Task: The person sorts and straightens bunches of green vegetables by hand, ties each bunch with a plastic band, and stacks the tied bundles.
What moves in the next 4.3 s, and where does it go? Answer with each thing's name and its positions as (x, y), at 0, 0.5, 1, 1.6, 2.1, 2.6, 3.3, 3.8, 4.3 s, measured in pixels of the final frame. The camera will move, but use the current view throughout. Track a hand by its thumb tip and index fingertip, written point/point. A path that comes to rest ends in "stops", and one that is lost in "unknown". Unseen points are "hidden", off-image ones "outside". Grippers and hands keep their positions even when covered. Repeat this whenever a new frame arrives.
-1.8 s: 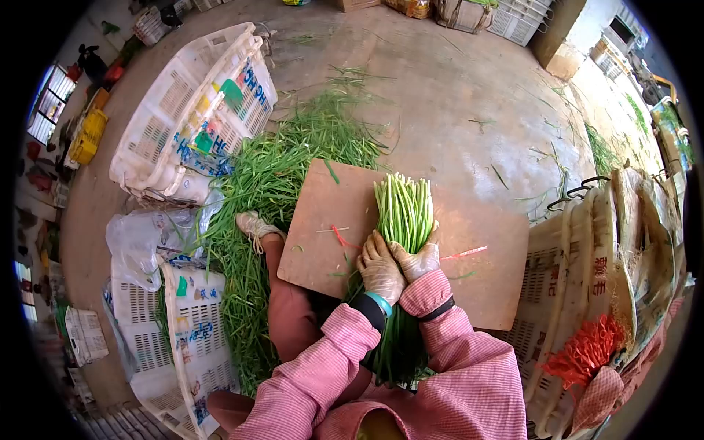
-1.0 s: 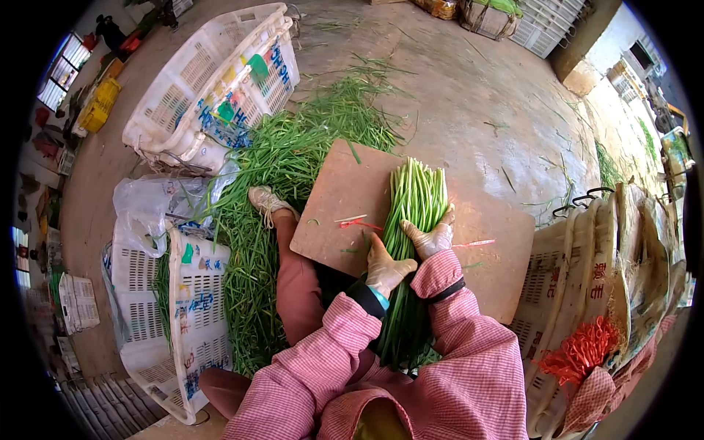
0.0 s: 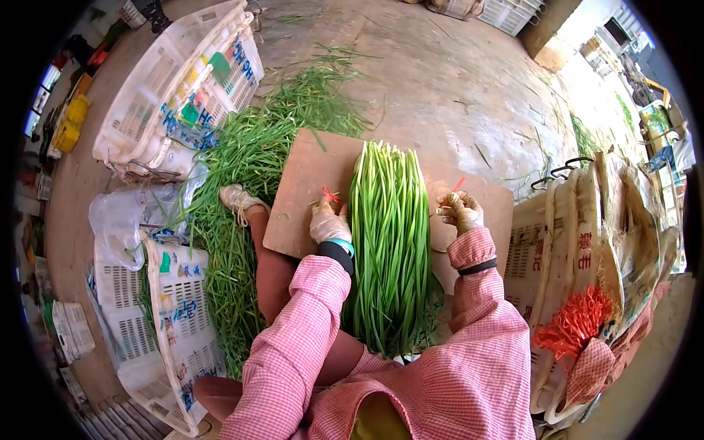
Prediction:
bunch of green garlic chives: (391, 242) (391, 242) (387, 240) (382, 240) (381, 245) (378, 233) (380, 230) (373, 240) (373, 239)
red plastic tie band: (447, 198) (384, 198) (349, 203) (353, 206) (378, 227) (388, 216) (391, 215) (353, 205) (387, 216)
left hand: (339, 206)/(332, 203) (355, 206)/(352, 202) (353, 207)/(350, 204) (354, 210)/(354, 206) (386, 221)/(386, 215) (383, 226)/(385, 219) (383, 226)/(385, 215) (358, 208)/(352, 206) (373, 203)/(345, 178)
right hand: (450, 194)/(448, 198) (396, 207)/(395, 204) (368, 213)/(371, 211) (360, 210)/(364, 209) (395, 207)/(387, 205) (391, 132)/(385, 132) (407, 41)/(406, 45) (364, 206)/(362, 196) (390, 215)/(391, 210)

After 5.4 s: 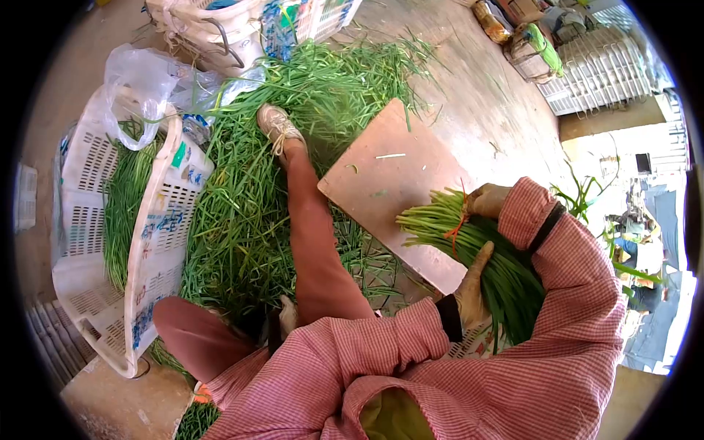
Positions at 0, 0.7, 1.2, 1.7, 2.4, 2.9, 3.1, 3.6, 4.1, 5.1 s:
bunch of green garlic chives: (489, 251) (453, 206) (450, 216) (455, 216) (444, 214) (262, 227) (135, 322) (114, 404) (134, 429) hidden
red plastic tie band: (460, 223) (427, 196) (431, 213) (437, 210) (413, 210) (225, 299) (164, 361) (139, 420) outside hidden
left hand: (488, 242)/(516, 254) (405, 240)/(400, 179) (389, 229)/(405, 185) (400, 234)/(413, 187) (405, 240)/(401, 200) (278, 305)/(244, 268) (196, 378)/(160, 339) (150, 438)/(147, 409) outside unknown
right hand: (458, 206)/(463, 207) (430, 206)/(432, 197) (440, 236)/(431, 231) (440, 225)/(433, 227) (480, 255)/(484, 239) (259, 315)/(274, 290) outside (193, 409)/(170, 375) (137, 417)/(126, 407) unknown

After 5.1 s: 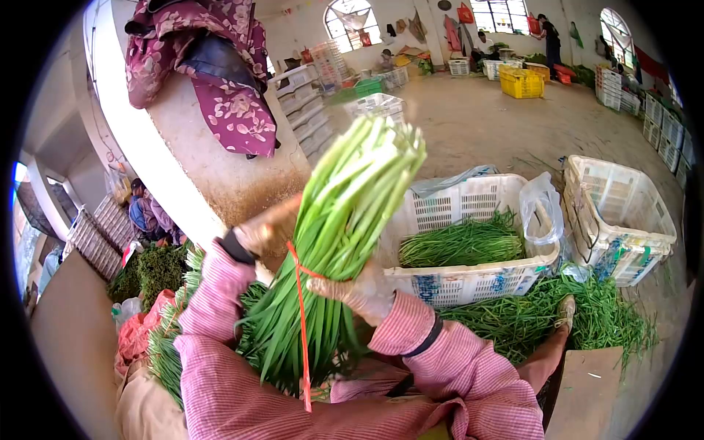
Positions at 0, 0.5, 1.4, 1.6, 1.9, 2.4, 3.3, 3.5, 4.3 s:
bunch of green garlic chives: (330, 247) (369, 317) (378, 316) (390, 317) (392, 320) (395, 321) (355, 280) (351, 297) (375, 314)
red plastic tie band: (304, 269) (358, 328) (368, 327) (377, 328) (377, 330) (380, 331) (369, 275) (369, 294) (382, 332)
left hand: (265, 231)/(322, 196) (357, 317)/(388, 303) (365, 302)/(389, 287) (378, 308)/(399, 293) (382, 308)/(401, 293) (388, 308)/(404, 292) (354, 282)/(363, 267) (356, 299)/(360, 283) (388, 328)/(367, 301)
right hand: (312, 288)/(319, 235) (435, 249)/(455, 226) (525, 207)/(533, 184) (444, 275)/(458, 227) (521, 220)/(517, 220) (509, 234)/(513, 222) (407, 300)/(407, 280) (400, 312)/(401, 320) (386, 353)/(386, 351)

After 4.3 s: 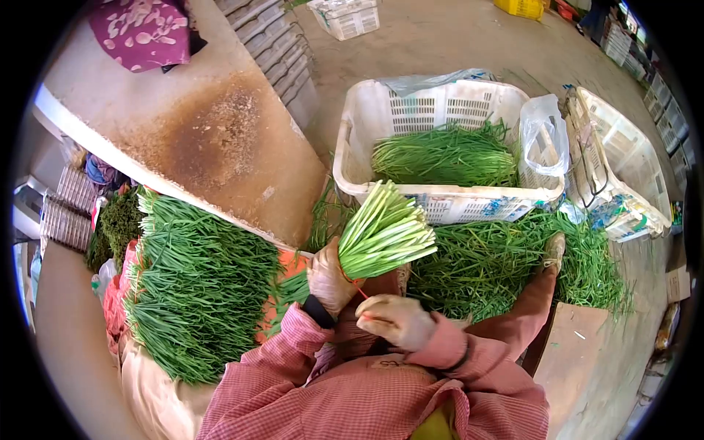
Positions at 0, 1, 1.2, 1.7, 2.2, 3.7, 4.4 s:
bunch of green garlic chives: (347, 255) (360, 259) (363, 263) (363, 255) (357, 257) (325, 282) (370, 266)
red plastic tie band: (356, 286) (371, 293) (380, 294) (364, 298) (364, 297) hidden (377, 275)
left hand: (364, 272)/(335, 238) (374, 285)/(351, 240) (374, 290)/(370, 243) (358, 280)/(344, 239) (358, 282)/(339, 243) (379, 269)/(377, 243) (328, 308)/(331, 204)
right hand: (364, 325)/(364, 320) (415, 237)/(418, 232) (438, 244)/(435, 242) (508, 245)/(520, 228) (507, 206)/(506, 205) (473, 211)/(470, 192) (391, 275)/(387, 243)

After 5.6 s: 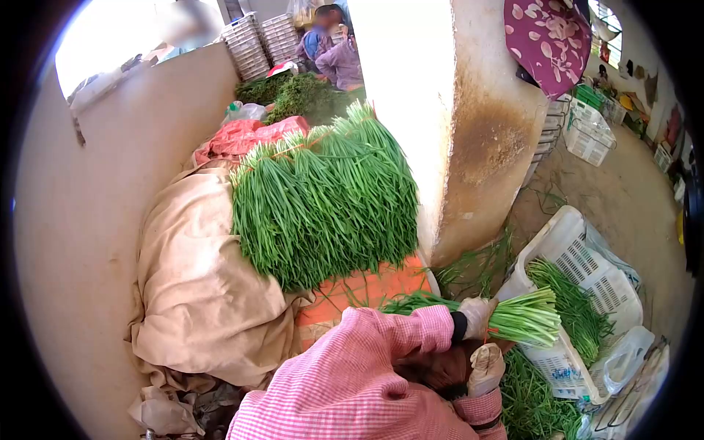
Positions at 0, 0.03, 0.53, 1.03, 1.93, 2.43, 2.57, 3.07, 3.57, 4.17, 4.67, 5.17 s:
bunch of green garlic chives: (479, 317) (478, 317) (527, 302) (355, 134) (339, 174) (339, 174) (339, 174) (339, 174) hidden hidden hidden hidden
red plastic tie band: (488, 328) (487, 329) (563, 300) (360, 90) (342, 132) (342, 132) (342, 132) (342, 132) hidden hidden hidden hidden
left hand: (492, 330)/(495, 303) (492, 331)/(495, 304) (490, 341)/(518, 234) (331, 142)/(317, 123) (437, 313)/(439, 307) (311, 201)/(310, 200) (301, 196)/(299, 202) (298, 189)/(297, 190) unknown
right hand: (489, 343)/(481, 353) (489, 345)/(482, 353) (528, 308)/(545, 280) (495, 294)/(520, 272) (542, 429)/(547, 421) (541, 388)/(544, 382) (545, 388)/(547, 383) (551, 437)/(553, 434) unknown

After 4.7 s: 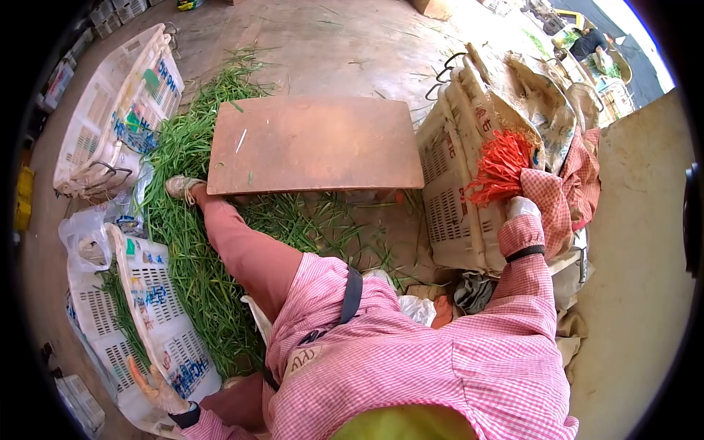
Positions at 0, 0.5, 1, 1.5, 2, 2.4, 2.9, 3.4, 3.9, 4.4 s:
red plastic tie band: hidden (336, 198) (283, 132) (282, 138) hidden hidden hidden hidden hidden hidden
handful of loose garlic chives: hidden hidden hidden hidden (153, 321) (153, 321) (153, 321) (155, 320) (153, 322) (138, 331)
left hand: (149, 366)/(130, 358) (155, 367)/(136, 359) (173, 420)/(157, 418) (170, 409)/(155, 409) (150, 399)/(137, 396) (164, 422)/(154, 433) (163, 427)/(154, 438) (162, 428)/(155, 437) (163, 428)/(154, 437) (145, 388)/(142, 398)
right hand: (506, 210)/(508, 211) (366, 171)/(364, 170) (303, 113)/(300, 111) (308, 138)/(307, 134) (166, 178)/(152, 170) (106, 330)/(101, 330) (181, 385)/(163, 391) (170, 379)/(167, 382) (171, 383)/(168, 382) (116, 373)/(112, 376)

